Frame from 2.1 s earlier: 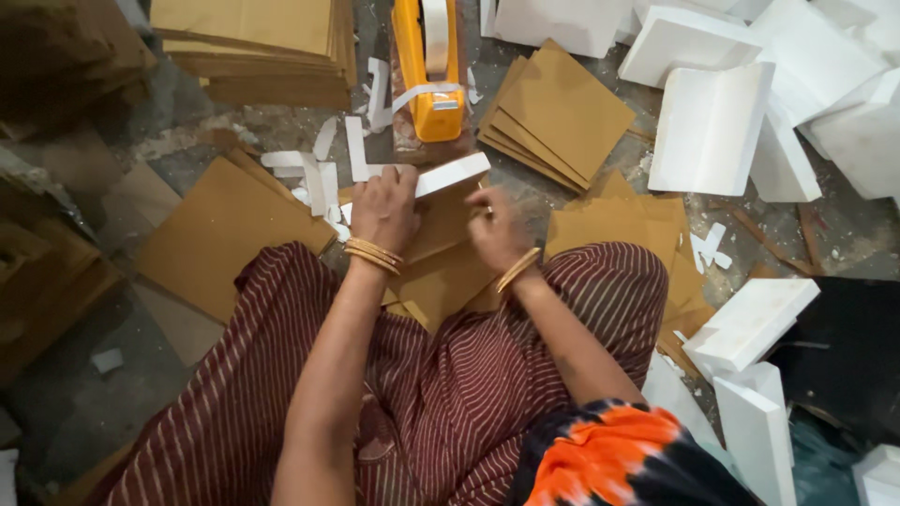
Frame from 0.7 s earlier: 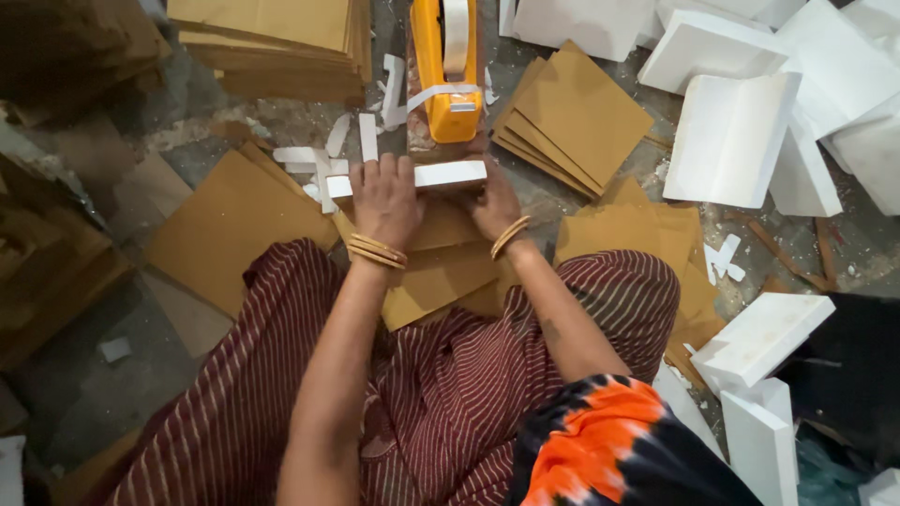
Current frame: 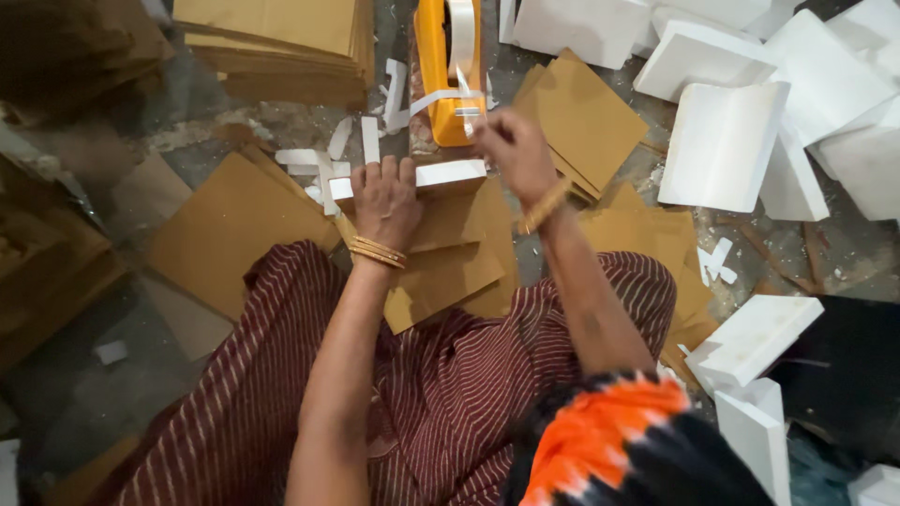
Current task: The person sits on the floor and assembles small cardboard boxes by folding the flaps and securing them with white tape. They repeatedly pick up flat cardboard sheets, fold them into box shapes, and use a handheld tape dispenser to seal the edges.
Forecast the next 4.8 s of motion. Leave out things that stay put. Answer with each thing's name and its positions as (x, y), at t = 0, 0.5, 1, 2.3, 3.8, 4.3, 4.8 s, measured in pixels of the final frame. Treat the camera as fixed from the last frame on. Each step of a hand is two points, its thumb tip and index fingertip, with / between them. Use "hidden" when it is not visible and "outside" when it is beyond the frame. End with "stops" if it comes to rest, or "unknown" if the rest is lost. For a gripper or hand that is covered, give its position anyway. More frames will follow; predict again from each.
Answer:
cardboard-covered foam corner piece: (429, 208) (428, 205) (432, 199) (447, 237) (512, 204) (511, 200) (498, 215)
left hand: (408, 188)/(406, 172) (426, 190)/(410, 165) (408, 181)/(415, 154) (433, 221)/(447, 195) (446, 198)/(450, 167) (459, 200)/(451, 163) (436, 205)/(442, 171)
right hand: (481, 131)/(476, 135) (473, 190)/(469, 188) (484, 188)/(489, 167) (490, 230)/(491, 195) (465, 210)/(462, 210) (474, 214)/(473, 211) (452, 162)/(455, 163)

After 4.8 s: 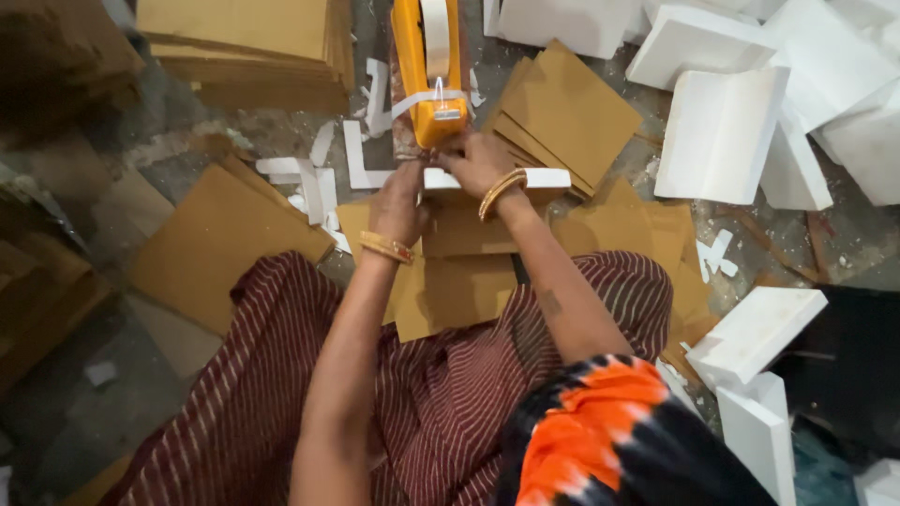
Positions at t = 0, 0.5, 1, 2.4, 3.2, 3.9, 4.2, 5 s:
cardboard-covered foam corner piece: (485, 211) (487, 232) (485, 227) (406, 227) (417, 206) (419, 207) (418, 218) (418, 241)
left hand: (423, 203)/(427, 169) (432, 228)/(423, 204) (429, 234)/(414, 212) (405, 206)/(404, 177) (413, 182)/(419, 154) (413, 183)/(420, 153) (414, 186)/(422, 161) (435, 247)/(440, 224)
right hand: (437, 160)/(441, 160) (443, 197)/(444, 196) (436, 191)/(445, 174) (451, 92)/(450, 101) (463, 188)/(465, 187) (453, 135)/(446, 143) (448, 157)/(449, 158) (469, 239)/(469, 197)

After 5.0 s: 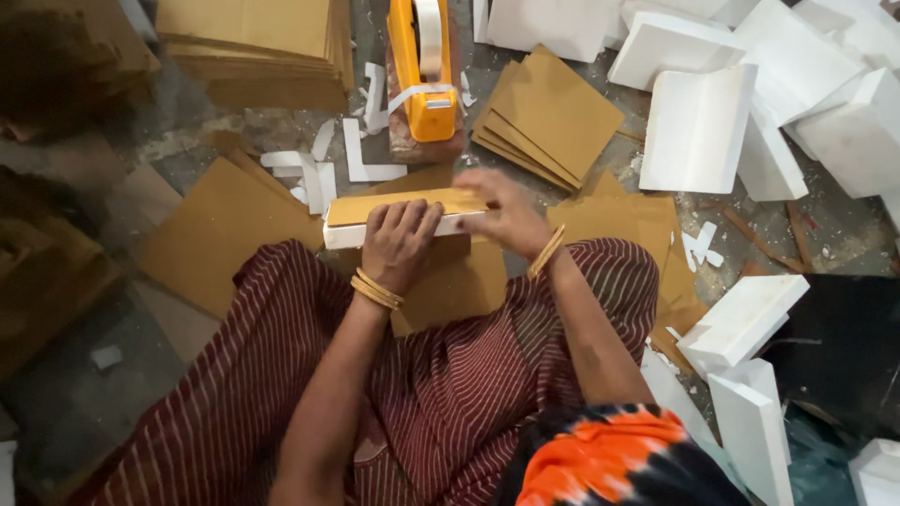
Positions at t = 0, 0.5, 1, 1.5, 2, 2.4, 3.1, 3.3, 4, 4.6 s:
cardboard-covered foam corner piece: (415, 228) (455, 210) (446, 203) (482, 173) (486, 173) (476, 184) (478, 193) (477, 189) (487, 236) (484, 230)
left hand: (431, 233)/(435, 209) (402, 200)/(404, 169) (401, 196)/(400, 164) (433, 166)/(423, 142) (448, 169)/(434, 146) (433, 186)/(428, 146) (429, 193)/(427, 162) (424, 194)/(423, 146) (420, 219)/(419, 203) (426, 221)/(421, 196)
right hand: (464, 225)/(463, 185) (515, 181)/(512, 144) (451, 91)/(449, 96) (447, 187)/(441, 186) (446, 193)/(446, 191) (455, 133)/(461, 126) (449, 140)/(457, 138) (440, 140)/(437, 140) (452, 194)/(462, 193) (469, 227)/(479, 196)

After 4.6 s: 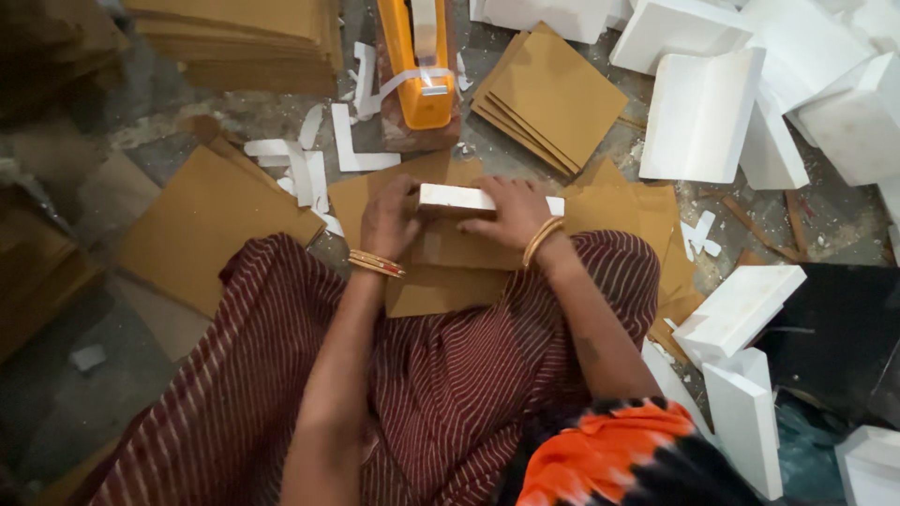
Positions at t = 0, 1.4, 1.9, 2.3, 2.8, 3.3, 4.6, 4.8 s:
cardboard-covered foam corner piece: (481, 222) (190, 235) hidden hidden hidden hidden hidden hidden
white L-shaped foam piece: (700, 115) (700, 115) (700, 115) (696, 114) (640, 120) (629, 123) (557, 135) (551, 135)
brown cardboard sheet: (443, 285) (443, 285) (443, 285) (437, 233) (430, 230) (421, 244) (414, 254) (411, 252)
left hand: (422, 211)/(416, 186) (422, 240)/(408, 201) (414, 251)/(407, 190) (413, 256)/(403, 180) (375, 221)/(363, 186) (447, 341)/(441, 307) (437, 221)/(452, 208) (416, 224)/(434, 207)
right hand: (466, 219)/(477, 186) (520, 194)/(523, 180) (600, 129)/(635, 96) (701, 155)/(747, 141) (646, 169)/(662, 157) (629, 174)/(640, 167) (587, 174)/(600, 163) (585, 179)/(596, 170)

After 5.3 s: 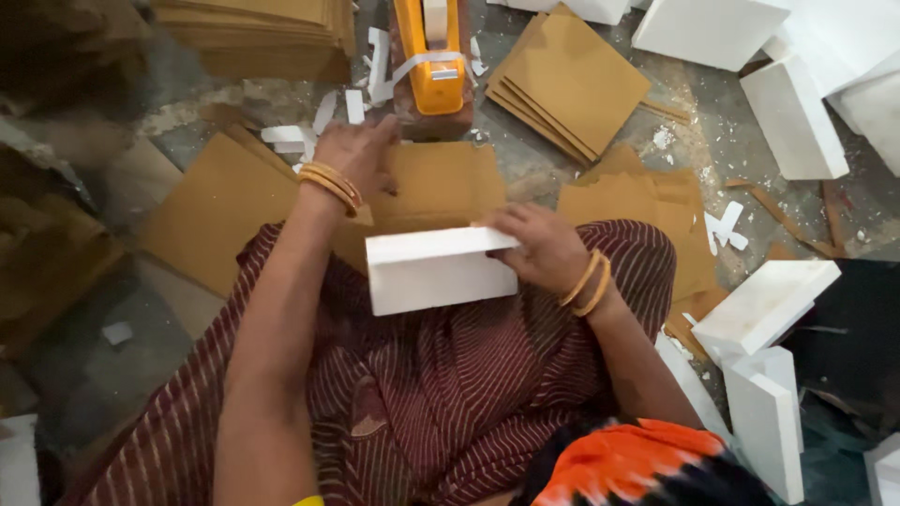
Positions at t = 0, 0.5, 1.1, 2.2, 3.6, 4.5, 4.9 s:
white L-shaped foam piece: (442, 267) (417, 229) (423, 187) (431, 186) (419, 171) stops
brown cardboard sheet: (425, 190) (422, 165) hidden hidden hidden hidden hidden
folded brown cardboard sheet: (574, 77) (574, 77) (574, 77) (574, 77) (574, 77) (572, 46) (565, 39)
left hand: (392, 183)/(389, 139) (446, 230)/(413, 191) (402, 175)/(384, 144) (395, 173)/(376, 148) (420, 179)/(391, 149) (417, 178)/(391, 144) (407, 175)/(399, 140)
right hand: (496, 252)/(483, 221) (473, 219)/(451, 185) (472, 176)/(489, 143) (474, 152)/(483, 127) (594, 83)/(634, 28) (582, 116)/(572, 87) (588, 112)/(578, 71)

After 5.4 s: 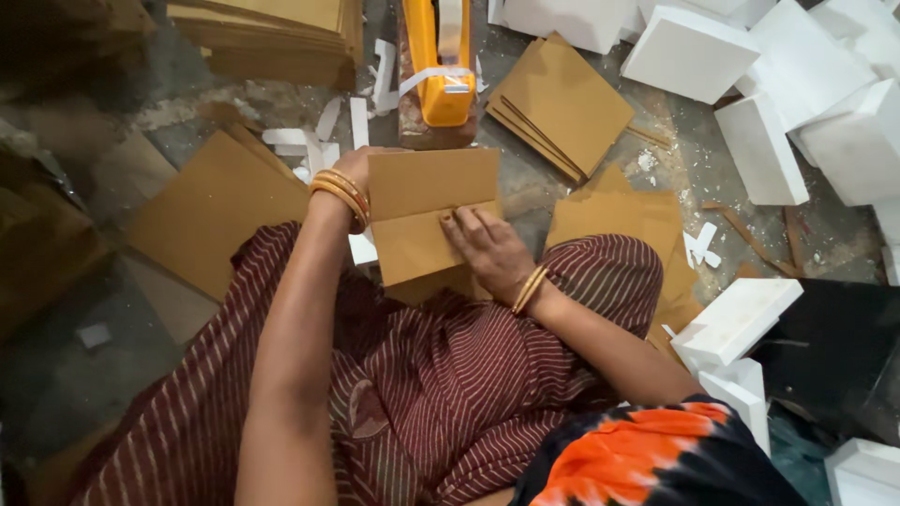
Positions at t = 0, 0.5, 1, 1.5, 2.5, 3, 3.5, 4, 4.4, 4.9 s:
white L-shaped foam piece: (364, 247) (431, 175) (423, 178) (424, 182) (406, 160) (421, 143) (423, 146) (426, 155) (434, 200) (437, 185)
brown cardboard sheet: hidden hidden hidden hidden hidden hidden hidden hidden (421, 176) (447, 171)
folded brown cardboard sheet: (436, 214) (424, 229) (423, 221) (437, 217) (425, 200) (435, 195) (438, 195) (444, 197) (451, 226) (451, 221)
left hand: (407, 174)/(413, 159) (411, 190)/(412, 168) (410, 200)/(406, 164) (406, 198)/(409, 176) (402, 178)/(396, 154) (422, 161)/(411, 138) (428, 161)/(419, 132) (417, 159)/(425, 138) (431, 197)/(438, 175) (431, 187)/(436, 164)
right hand: (469, 240)/(446, 213) (457, 275)/(435, 231) (441, 251)/(427, 226) (468, 199)/(481, 146) (459, 58)/(453, 70) (463, 178)/(456, 170) (476, 165)/(489, 161) (454, 126)/(452, 125) (472, 178)/(460, 167) (498, 190)/(497, 167)

